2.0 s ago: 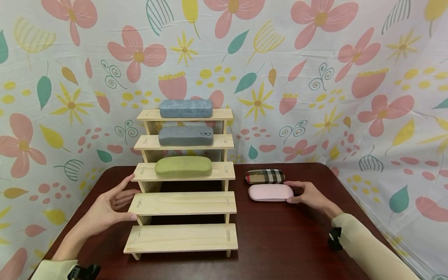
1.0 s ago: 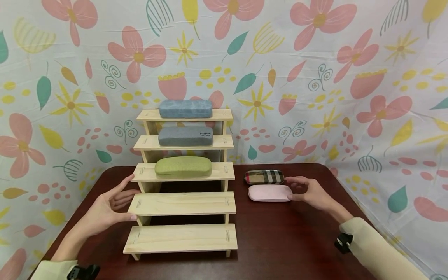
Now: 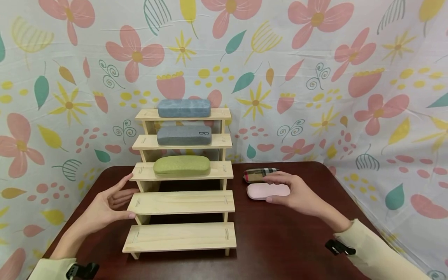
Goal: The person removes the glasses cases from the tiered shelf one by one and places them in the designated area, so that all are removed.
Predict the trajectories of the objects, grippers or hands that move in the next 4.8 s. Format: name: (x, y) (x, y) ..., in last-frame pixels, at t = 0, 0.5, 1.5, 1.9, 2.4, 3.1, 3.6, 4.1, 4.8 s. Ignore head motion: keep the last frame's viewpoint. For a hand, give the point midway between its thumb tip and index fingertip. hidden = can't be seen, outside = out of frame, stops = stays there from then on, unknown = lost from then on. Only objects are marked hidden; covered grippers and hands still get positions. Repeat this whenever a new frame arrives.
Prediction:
right hand: (271, 189) (252, 187) (218, 169) (210, 165) stops

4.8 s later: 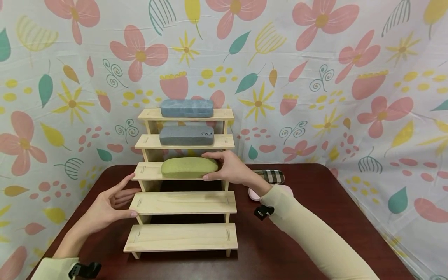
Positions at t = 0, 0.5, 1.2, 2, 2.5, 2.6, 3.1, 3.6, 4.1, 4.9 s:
olive green glasses case: (190, 167) (194, 168) (202, 170) (219, 172) (236, 172) (239, 172) (256, 175) (273, 181) (280, 192) (280, 204)
right hand: (209, 166) (213, 165) (222, 166) (240, 169) (256, 170) (260, 170) (278, 174) (295, 181) (300, 190) (299, 201)

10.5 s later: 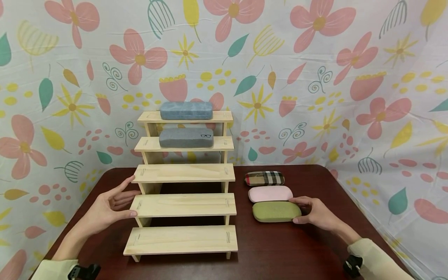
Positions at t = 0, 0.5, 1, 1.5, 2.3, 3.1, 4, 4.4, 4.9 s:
right hand: (298, 209) (305, 209) (301, 206) (285, 197) (251, 178) (225, 143) (210, 135) stops

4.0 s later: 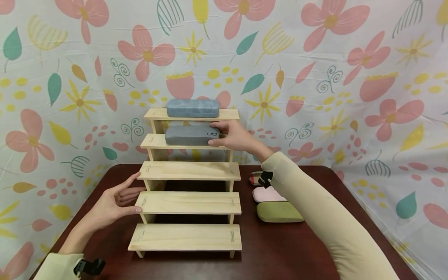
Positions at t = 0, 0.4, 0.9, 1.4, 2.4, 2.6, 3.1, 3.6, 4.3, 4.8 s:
gray glasses case with glasses logo: (193, 135) (197, 137) (198, 138) (201, 138) (202, 139) (203, 138) (208, 142) (218, 145) (237, 153) (249, 160)
right hand: (217, 133) (221, 134) (218, 134) (220, 135) (220, 134) (221, 134) (228, 139) (238, 142) (256, 151) (270, 159)

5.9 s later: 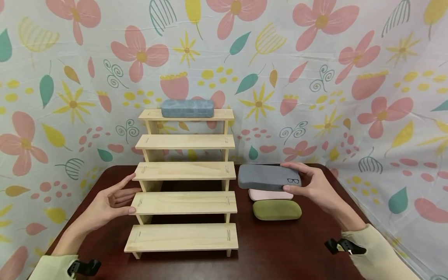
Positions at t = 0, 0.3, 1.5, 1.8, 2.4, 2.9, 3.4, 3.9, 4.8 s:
gray glasses case with glasses logo: (270, 177) (278, 188) (289, 226) (290, 230) (289, 232) stops
right hand: (290, 176) (298, 186) (309, 220) (308, 223) (306, 226) (305, 228) (305, 229) (304, 231) (308, 230)

